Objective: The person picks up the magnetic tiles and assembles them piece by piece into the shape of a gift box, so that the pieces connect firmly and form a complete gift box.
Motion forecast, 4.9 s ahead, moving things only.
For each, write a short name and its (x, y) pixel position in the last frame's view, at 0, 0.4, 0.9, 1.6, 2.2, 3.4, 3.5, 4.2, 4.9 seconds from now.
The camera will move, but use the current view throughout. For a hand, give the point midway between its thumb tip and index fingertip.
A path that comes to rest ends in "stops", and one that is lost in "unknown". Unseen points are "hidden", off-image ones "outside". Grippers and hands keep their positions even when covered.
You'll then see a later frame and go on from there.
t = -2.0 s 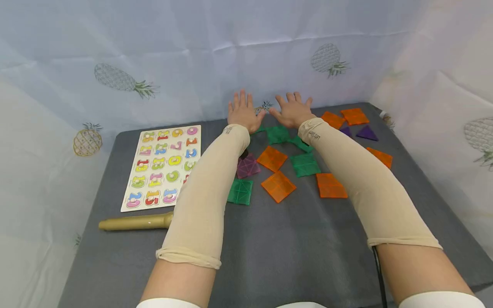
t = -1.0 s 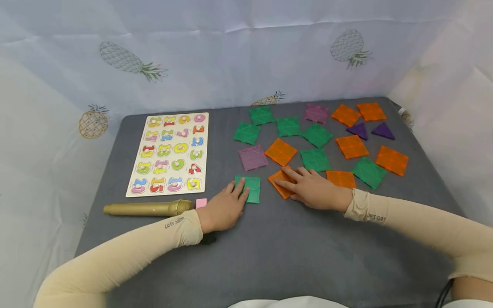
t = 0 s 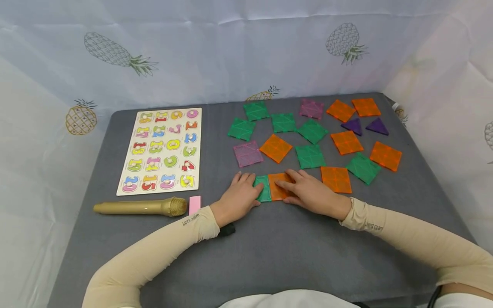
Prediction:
green square magnetic tile: (258, 189) (260, 191) (259, 192) (259, 192) (259, 192) (259, 192) (259, 192) (259, 192) (257, 178)
orange square magnetic tile: (281, 187) (284, 188) (286, 191) (286, 191) (286, 191) (286, 191) (286, 191) (286, 191) (283, 177)
purple square magnetic tile: (248, 154) (248, 154) (250, 154) (258, 169) (258, 168) (257, 167) (257, 167) (257, 167) (253, 155)
orange square magnetic tile: (276, 148) (276, 148) (274, 148) (283, 168) (282, 168) (282, 166) (282, 166) (282, 166) (278, 154)
green square magnetic tile: (242, 129) (242, 129) (242, 129) (242, 129) (242, 129) (233, 139) (234, 146) (263, 218) (261, 206)
green square magnetic tile: (310, 156) (310, 156) (310, 156) (310, 156) (310, 156) (304, 145) (302, 153) (289, 216) (287, 204)
left hand: (262, 197) (264, 192) (251, 158) (262, 171) (264, 171) (235, 140) (237, 149) (270, 224) (269, 210)
right hand: (280, 193) (281, 187) (268, 149) (278, 180) (280, 175) (296, 152) (294, 159) (281, 218) (327, 182)

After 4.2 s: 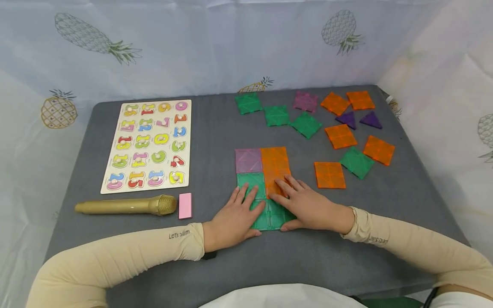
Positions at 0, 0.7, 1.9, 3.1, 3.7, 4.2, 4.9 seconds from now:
green square magnetic tile: (251, 186) (249, 174) (245, 167) (245, 167) (247, 167) (250, 167) (253, 167)
orange square magnetic tile: (277, 184) (276, 173) (272, 166) (272, 166) (274, 165) (276, 166) (278, 167)
purple square magnetic tile: (249, 161) (246, 150) (243, 144) (243, 144) (244, 144) (244, 143) (249, 143)
orange square magnetic tile: (274, 159) (272, 149) (268, 142) (268, 142) (269, 142) (269, 142) (275, 140)
green square magnetic tile: (256, 216) (253, 203) (250, 194) (250, 194) (251, 194) stops
green square magnetic tile: (283, 213) (281, 200) (277, 192) (277, 192) (279, 192) stops
orange square magnetic tile: (330, 175) (328, 174) (298, 164) (298, 164) (300, 163) (299, 160) (305, 165)
orange square magnetic tile: (340, 136) (340, 136) hidden (304, 191) stops
green square magnetic tile: (306, 125) (306, 125) (306, 125) (306, 125) (290, 118) (223, 170) (227, 169)
left hand: (264, 222) (262, 207) (258, 198) (256, 198) (255, 188) (221, 164) (225, 167)
right hand: (275, 215) (321, 178) unknown

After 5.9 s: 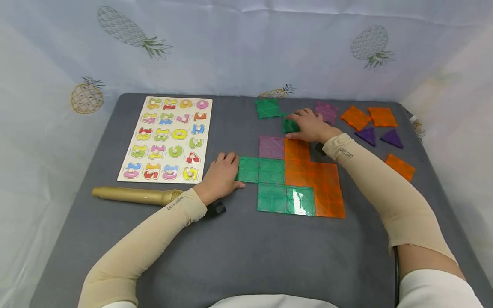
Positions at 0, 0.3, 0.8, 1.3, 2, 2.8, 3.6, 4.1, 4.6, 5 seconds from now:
green square magnetic tile: (293, 124) (292, 124) (242, 193) (244, 197) (244, 193) stops
green square magnetic tile: (268, 108) (268, 108) (268, 108) (268, 108) (268, 108) (270, 197) (271, 232) (272, 228) (269, 222) (269, 222)
left hand: (242, 171) (236, 168) (236, 164) (239, 168) (244, 181) (243, 181) unknown
right hand: (285, 127) (285, 127) (237, 198) (244, 203) (267, 111) (267, 196) (267, 239) (265, 226) (361, 177) (359, 179)

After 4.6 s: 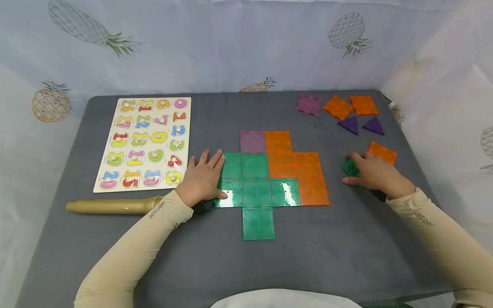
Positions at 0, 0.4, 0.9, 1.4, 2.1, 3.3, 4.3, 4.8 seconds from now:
orange square magnetic tile: (308, 165) (308, 165) (308, 165) (308, 165) (308, 165) hidden (300, 150) (300, 150)
orange square magnetic tile: (313, 191) (313, 191) (313, 191) (313, 191) (313, 191) hidden (304, 178) (304, 178)
green square magnetic tile: (230, 166) (230, 166) (230, 166) (229, 164) (236, 160) (241, 155) (238, 152) (238, 152)
green square magnetic tile: (229, 193) (229, 193) (229, 193) (228, 191) (238, 187) stops
green square magnetic tile: (258, 223) (258, 223) (258, 223) (258, 223) (258, 223) (258, 223) (257, 219) (258, 188)
green square magnetic tile: (355, 168) (350, 166) (287, 222) (288, 222) (288, 222) (288, 222) (287, 216) (283, 186)
left hand: (225, 176) (224, 176) (224, 176) (224, 171) (239, 163) stops
right hand: (346, 167) (344, 169) (278, 226) (276, 222) (253, 136) unknown

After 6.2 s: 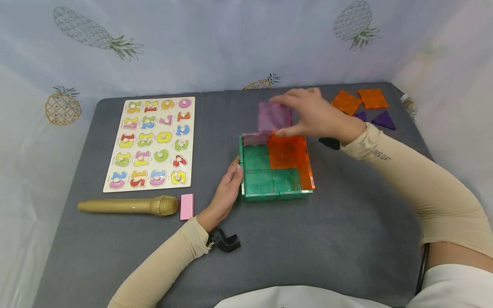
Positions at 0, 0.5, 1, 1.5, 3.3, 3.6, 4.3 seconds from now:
purple square magnetic tile: (274, 117) (256, 148) stops
orange square magnetic tile: (346, 103) (346, 103) (345, 101) (345, 103) (289, 144) stops
orange square magnetic tile: (373, 98) (373, 98) (373, 98) (373, 98) (371, 96) (344, 82) (262, 177)
right hand: (275, 118) (252, 150) (340, 98) (345, 100) (373, 99) (334, 94) (264, 184)

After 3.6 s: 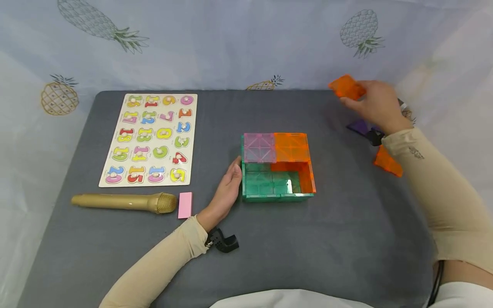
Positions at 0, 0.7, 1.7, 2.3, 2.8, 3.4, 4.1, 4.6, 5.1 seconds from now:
green square magnetic tile: (261, 198) (261, 198) (261, 198) (261, 198) (261, 198) (262, 199) (265, 183) stops
green square magnetic tile: (295, 198) (295, 198) (295, 198) (295, 198) (295, 198) (295, 198) (297, 181) stops
purple square magnetic tile: (260, 148) (260, 148) (260, 148) (260, 148) (260, 148) (260, 147) (261, 133) stops
orange square magnetic tile: (292, 147) (292, 147) (292, 147) (292, 147) (292, 147) (292, 147) (291, 133) stops
orange square magnetic tile: (347, 88) (262, 178) (261, 178) (261, 178) (261, 178) (261, 179) (262, 162) stops
orange square magnetic tile: (389, 162) (389, 162) (389, 162) (378, 163) (299, 178) (297, 178) (297, 161) stops
right hand: (338, 99) (266, 186) (379, 139) (374, 160) (293, 183) (305, 180) (302, 165) (303, 166) (314, 104)

